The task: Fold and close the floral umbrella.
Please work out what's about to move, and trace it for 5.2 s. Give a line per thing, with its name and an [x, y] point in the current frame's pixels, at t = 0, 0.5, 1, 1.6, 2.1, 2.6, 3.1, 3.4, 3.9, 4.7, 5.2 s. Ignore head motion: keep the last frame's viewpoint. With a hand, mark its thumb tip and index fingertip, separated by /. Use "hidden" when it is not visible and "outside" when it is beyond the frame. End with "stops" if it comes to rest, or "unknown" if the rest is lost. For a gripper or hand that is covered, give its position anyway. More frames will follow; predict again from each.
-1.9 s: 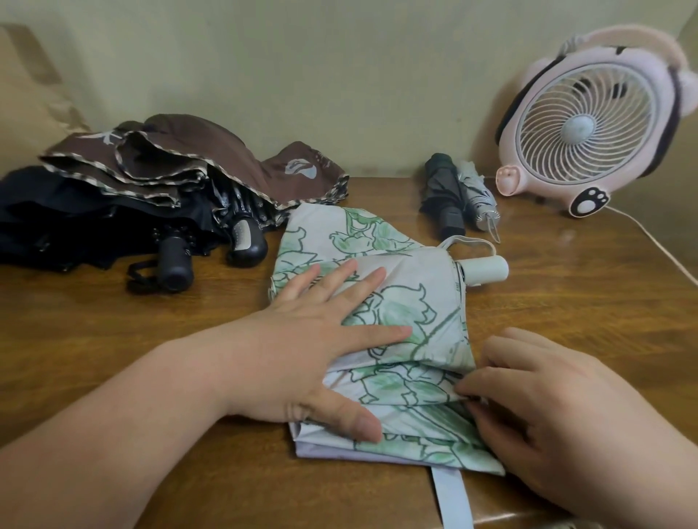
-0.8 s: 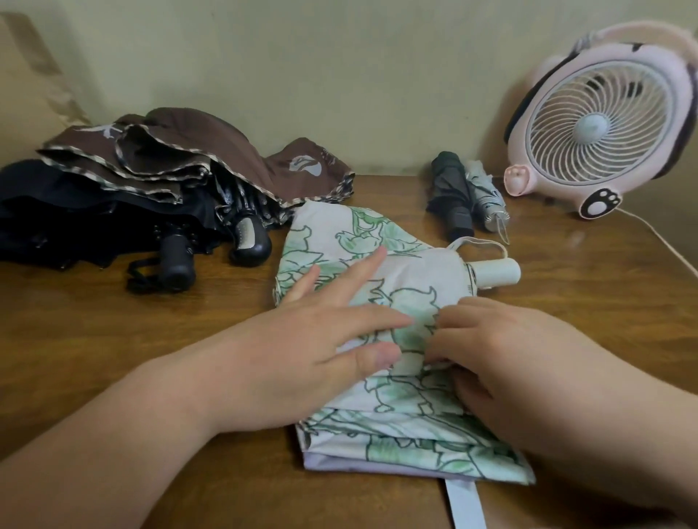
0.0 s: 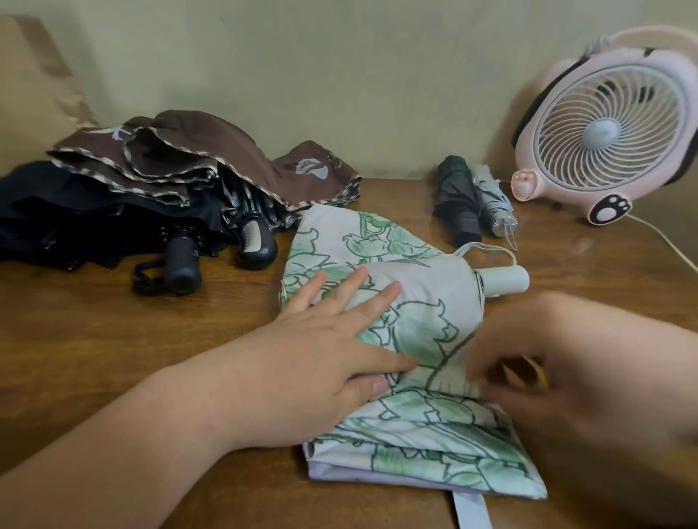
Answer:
white and green floral umbrella: [401, 322] [384, 338] [389, 326] [378, 309] [393, 292] [384, 287] [391, 313] [397, 320] [400, 337] [407, 341] [408, 343]
left hand: [395, 369]/[429, 346] [396, 399]/[427, 352] [352, 348]/[272, 357] [321, 248]/[300, 226] [339, 227]/[317, 181] [339, 221]/[305, 164] [344, 317]/[353, 236] [333, 309]/[326, 283] [335, 331]/[342, 302] [346, 340]/[340, 348] [332, 330]/[317, 341]
right hand: [480, 377]/[471, 384] [360, 292]/[361, 248] [359, 323]/[379, 235] [361, 323]/[393, 219] [365, 322]/[465, 179] [385, 305]/[448, 173] [398, 305]/[463, 175] [453, 305]/[422, 212] [457, 340]/[460, 296] [451, 341]/[452, 303] [463, 327]/[463, 301]

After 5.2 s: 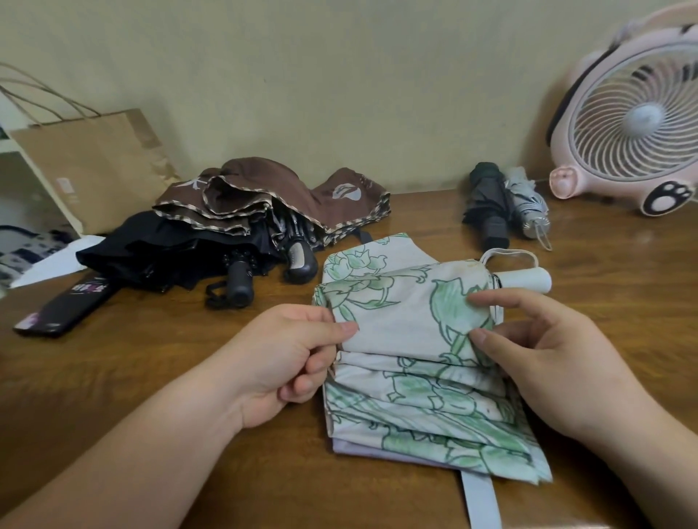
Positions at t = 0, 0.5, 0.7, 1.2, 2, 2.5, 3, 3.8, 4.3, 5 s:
white and green floral umbrella: [420, 340] [420, 343] [420, 341] [421, 344] [419, 352] [408, 362] [403, 349] [417, 351] [415, 351] [429, 347]
left hand: [353, 330]/[341, 340] [362, 322]/[362, 334] [348, 345]/[338, 346] [362, 348]/[329, 368] [367, 337]/[396, 319] [347, 365]/[377, 351] [346, 356]/[329, 364] [358, 375]/[358, 383] [329, 377]/[324, 400] [408, 369]/[415, 353]
right hand: [473, 325]/[469, 301] [477, 325]/[474, 311] [477, 327]/[474, 315] [475, 333]/[471, 316] [499, 351]/[466, 351] [363, 315]/[370, 278] [358, 363]/[351, 275] [401, 385]/[386, 241] [400, 387]/[388, 248] [418, 345]/[405, 237]

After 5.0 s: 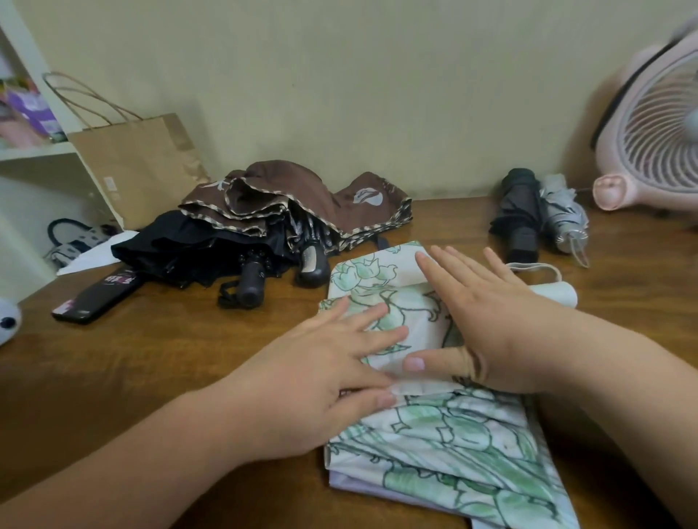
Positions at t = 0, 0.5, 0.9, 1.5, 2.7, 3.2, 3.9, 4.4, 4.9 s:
white and green floral umbrella: [431, 365] [410, 343] [415, 336] [410, 325] [434, 378] [434, 389] [439, 376] [457, 301] [394, 270]
left hand: [404, 387]/[418, 370] [359, 264]/[345, 294] [371, 286]/[342, 279] [372, 274]/[378, 263] [357, 341]/[378, 340] [474, 371]/[433, 319] [452, 379]/[436, 323] [435, 303]/[429, 250] [383, 287]/[416, 218]
right hand: [413, 363]/[416, 245] [406, 349]/[401, 268] [416, 352]/[409, 270] [419, 356]/[411, 280] [513, 302]/[514, 315] [446, 309]/[461, 293] [443, 338]/[481, 306] [622, 122]/[611, 149] [393, 158]/[393, 161]

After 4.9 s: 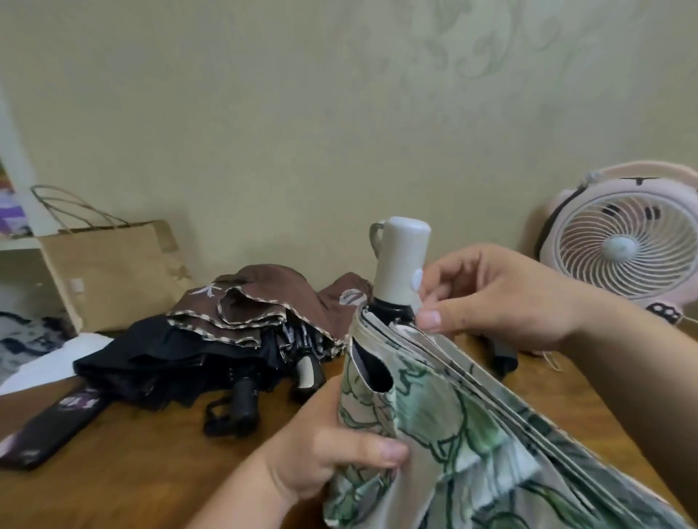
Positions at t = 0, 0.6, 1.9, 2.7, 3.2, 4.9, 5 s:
white and green floral umbrella: [425, 420] [425, 429] [426, 479] [416, 419] [373, 382] [473, 438] [467, 442]
left hand: [409, 429]/[431, 357] [402, 433]/[435, 387] [400, 470]/[446, 428] [405, 378]/[403, 363] [395, 369]/[370, 349] [453, 478]/[381, 431] [453, 506]/[375, 457]
right hand: [428, 328]/[416, 316] [344, 289]/[353, 310] [322, 343]/[345, 353] [345, 267]/[357, 306] [394, 403]/[420, 346] [512, 501]/[499, 429] [508, 476]/[497, 428]

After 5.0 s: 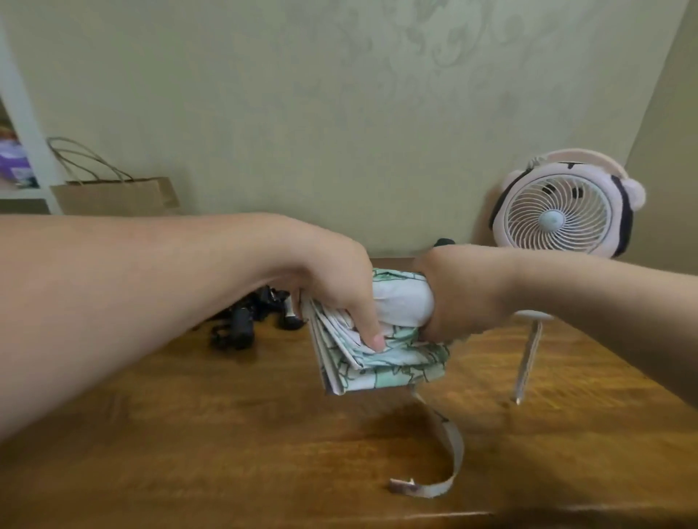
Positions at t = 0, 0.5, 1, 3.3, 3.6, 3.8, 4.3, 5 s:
white and green floral umbrella: [398, 320] [453, 325] [442, 320] hidden [395, 358] [384, 362] [365, 365] [383, 350]
left hand: [384, 351]/[338, 321] [391, 307]/[383, 295] [382, 308]/[384, 286] unknown
right hand: [423, 341]/[422, 319] [486, 372]/[455, 366] [479, 365]/[450, 361] unknown

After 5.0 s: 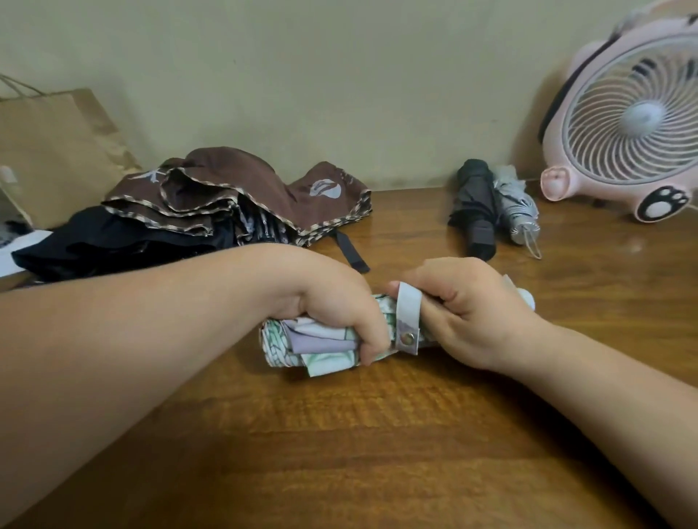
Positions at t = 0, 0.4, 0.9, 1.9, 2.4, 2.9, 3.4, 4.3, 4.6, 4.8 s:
white and green floral umbrella: [384, 325] [389, 327] [391, 344] [410, 332] [412, 341] [414, 341] [414, 344] [362, 284] [267, 285] [243, 279]
left hand: [368, 362]/[358, 351] [388, 363]/[363, 327] [350, 382]/[349, 354] [406, 325]/[415, 292] [421, 369]/[429, 306] [425, 329]/[431, 320] [425, 328]/[428, 310] [266, 186]/[323, 211] [209, 180]/[214, 205] [204, 196]/[201, 211]
right hand: [393, 284]/[394, 301] [390, 270]/[417, 308] [403, 280]/[439, 315] [411, 278]/[445, 311] [418, 293]/[430, 306] [422, 309]/[423, 315] [426, 320]/[418, 330] [369, 305]/[362, 300] [269, 280]/[251, 327] [234, 364]/[267, 308]

